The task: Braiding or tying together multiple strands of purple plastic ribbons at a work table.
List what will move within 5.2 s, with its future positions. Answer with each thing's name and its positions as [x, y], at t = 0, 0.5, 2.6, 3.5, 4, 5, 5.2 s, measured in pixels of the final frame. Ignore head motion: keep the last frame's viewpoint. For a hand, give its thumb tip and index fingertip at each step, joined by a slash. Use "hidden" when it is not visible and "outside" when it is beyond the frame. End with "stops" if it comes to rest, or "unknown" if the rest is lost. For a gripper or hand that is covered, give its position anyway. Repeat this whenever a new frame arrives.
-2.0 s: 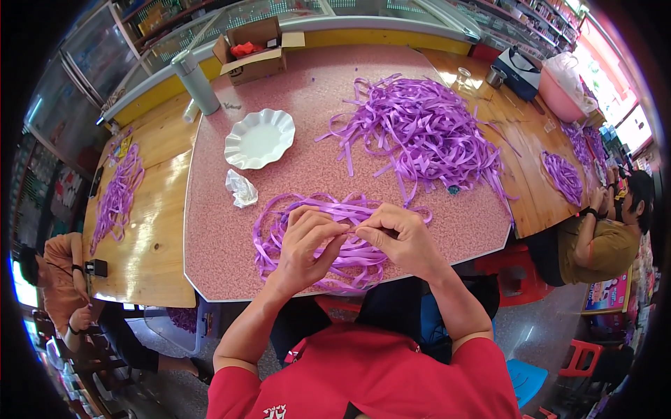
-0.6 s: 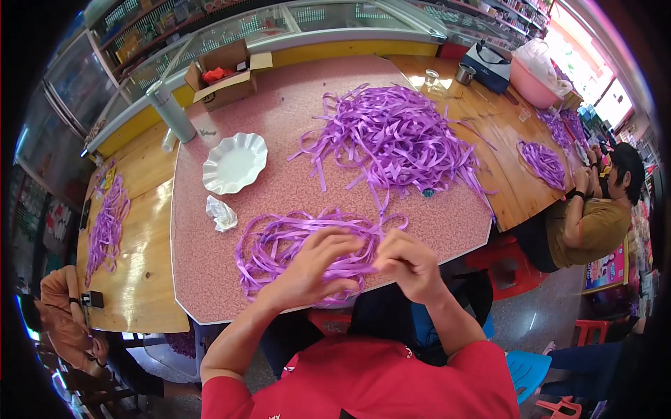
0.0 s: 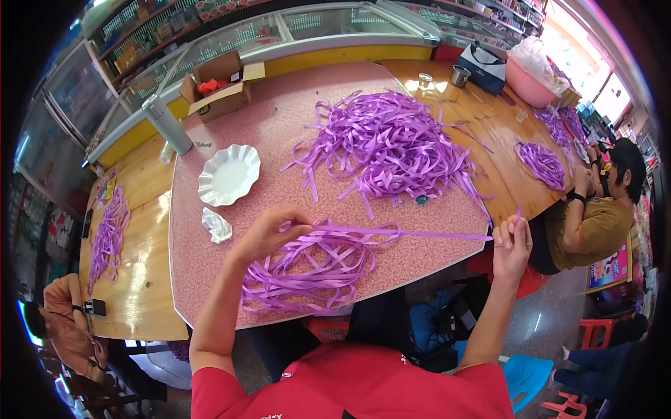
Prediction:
purple ribbon strand: [404, 234] [341, 248] hidden hidden hidden hidden hidden
purple ribbon strand: hidden hidden [332, 257] [385, 274] [394, 258] stops
left hand: [309, 234]/[310, 227] [285, 258]/[285, 254] [318, 254]/[330, 270] [315, 273]/[313, 272] [325, 275]/[325, 271] [314, 253]/[319, 258] [316, 254]/[321, 259]
right hand: [526, 221]/[514, 223] [403, 210]/[407, 185] [341, 264]/[338, 255] [352, 251]/[350, 246] [333, 260]/[333, 266] [334, 268]/[332, 263] [335, 274]/[330, 269]

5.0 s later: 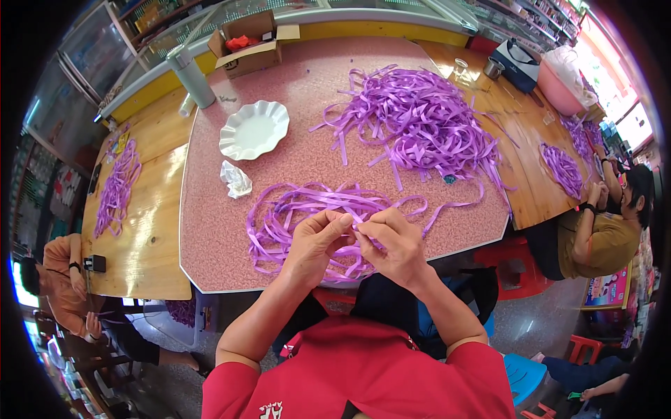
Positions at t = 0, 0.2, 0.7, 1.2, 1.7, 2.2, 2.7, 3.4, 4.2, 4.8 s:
purple ribbon strand: [425, 230] [427, 228] [428, 228] [424, 230] [422, 232] [421, 234] [423, 230] [425, 226] [377, 229] [375, 230]
left hand: [343, 215]/[347, 222] [344, 217]/[348, 223] [350, 230]/[354, 232] [349, 231]/[349, 226] [345, 229]/[349, 222] [346, 228]/[339, 224] [343, 231]/[341, 219] [343, 230]/[342, 222] [341, 232]/[340, 224] [334, 233]/[334, 224]
right hand: [362, 234]/[362, 227] [362, 240]/[359, 234] [367, 233]/[366, 226] [361, 227]/[363, 222] [365, 220]/[357, 222] [361, 221]/[354, 223] [358, 225]/[354, 223] [359, 231]/[358, 224] stops

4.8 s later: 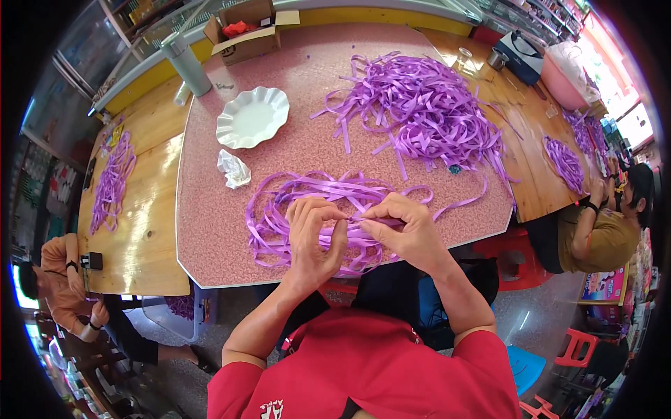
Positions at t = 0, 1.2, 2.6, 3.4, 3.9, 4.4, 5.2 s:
purple ribbon strand: [383, 221] [376, 259] [323, 218] [352, 211] [348, 216] [337, 216] [328, 214]
left hand: [340, 224]/[340, 215] [307, 247]/[298, 248] [194, 204]/[201, 221] [275, 224]/[280, 221] [415, 236]/[434, 230] [405, 227]/[430, 221] [397, 223]/[426, 218]
right hand: [366, 227]/[365, 218] [403, 239]/[402, 227] [430, 233]/[433, 231] [455, 230]/[452, 230] [437, 246]/[431, 252] [422, 252]/[422, 236] [403, 251]/[412, 230]

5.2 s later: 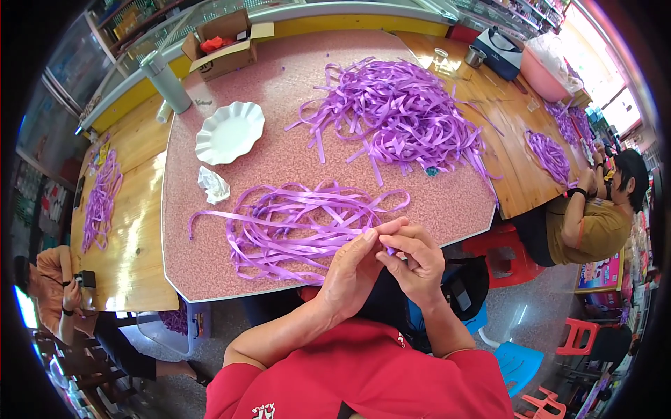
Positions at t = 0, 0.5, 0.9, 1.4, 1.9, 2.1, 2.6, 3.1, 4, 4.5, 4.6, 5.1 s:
purple ribbon strand: [299, 226] [340, 220] [353, 218] [378, 246] [347, 240] [357, 233] [358, 237] [359, 240] [361, 244] stops
left hand: [367, 230]/[399, 223] [324, 210]/[352, 202] [220, 209]/[235, 195] [292, 225]/[310, 219] [356, 252]/[357, 247] [353, 246]/[358, 237] [353, 246]/[356, 238] [355, 246]/[358, 236] [359, 253]/[354, 245] stops
right hand: [377, 257]/[384, 237] [437, 254]/[438, 244] [536, 226]/[526, 216] [464, 213]/[461, 211] [353, 247]/[349, 236] [360, 237]/[357, 230] [372, 244]/[365, 219] [368, 245]/[367, 233] [369, 247]/[363, 237] [374, 244]/[367, 236] [372, 245]/[365, 238] [370, 248]/[367, 241]

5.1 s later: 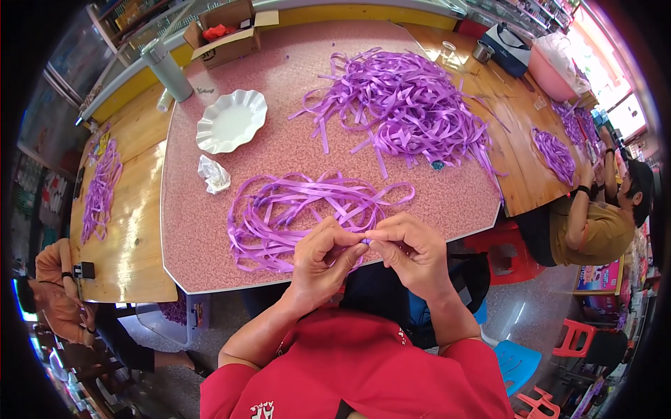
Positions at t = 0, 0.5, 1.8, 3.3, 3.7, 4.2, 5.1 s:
purple ribbon strand: [366, 241] [359, 238] [354, 233] hidden hidden hidden hidden
purple ribbon strand: hidden hidden hidden [466, 61] [423, 187] [390, 258] [394, 173]
left hand: [364, 249]/[359, 242] [359, 244]/[352, 241] [349, 241]/[348, 230] [254, 215]/[240, 199] [363, 224]/[361, 195] [362, 224]/[344, 177] [301, 204]/[304, 200]
right hand: [375, 243]/[371, 235] [367, 241]/[362, 233] [366, 238]/[359, 224] [470, 61]/[464, 62] [416, 126]/[402, 126] [390, 219]/[384, 215] [410, 150]/[411, 148]

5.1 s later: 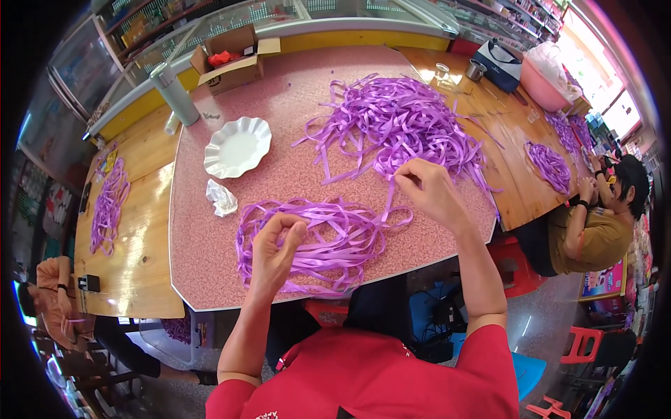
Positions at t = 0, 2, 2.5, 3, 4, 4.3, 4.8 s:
purple ribbon strand: [390, 197] [410, 192] [405, 194] [410, 202] [402, 208] stops
left hand: [304, 228]/[307, 224] [255, 174]/[245, 163] [322, 205]/[333, 246] [335, 236]/[333, 240] [341, 249]/[343, 246] [336, 242]/[334, 241] [329, 236]/[335, 231]
right hand: [404, 174]/[405, 172] [334, 194]/[332, 185] [341, 224]/[338, 217] [352, 239]/[350, 232] [349, 233]/[344, 235] [349, 235]/[346, 232] [347, 240]/[348, 234]

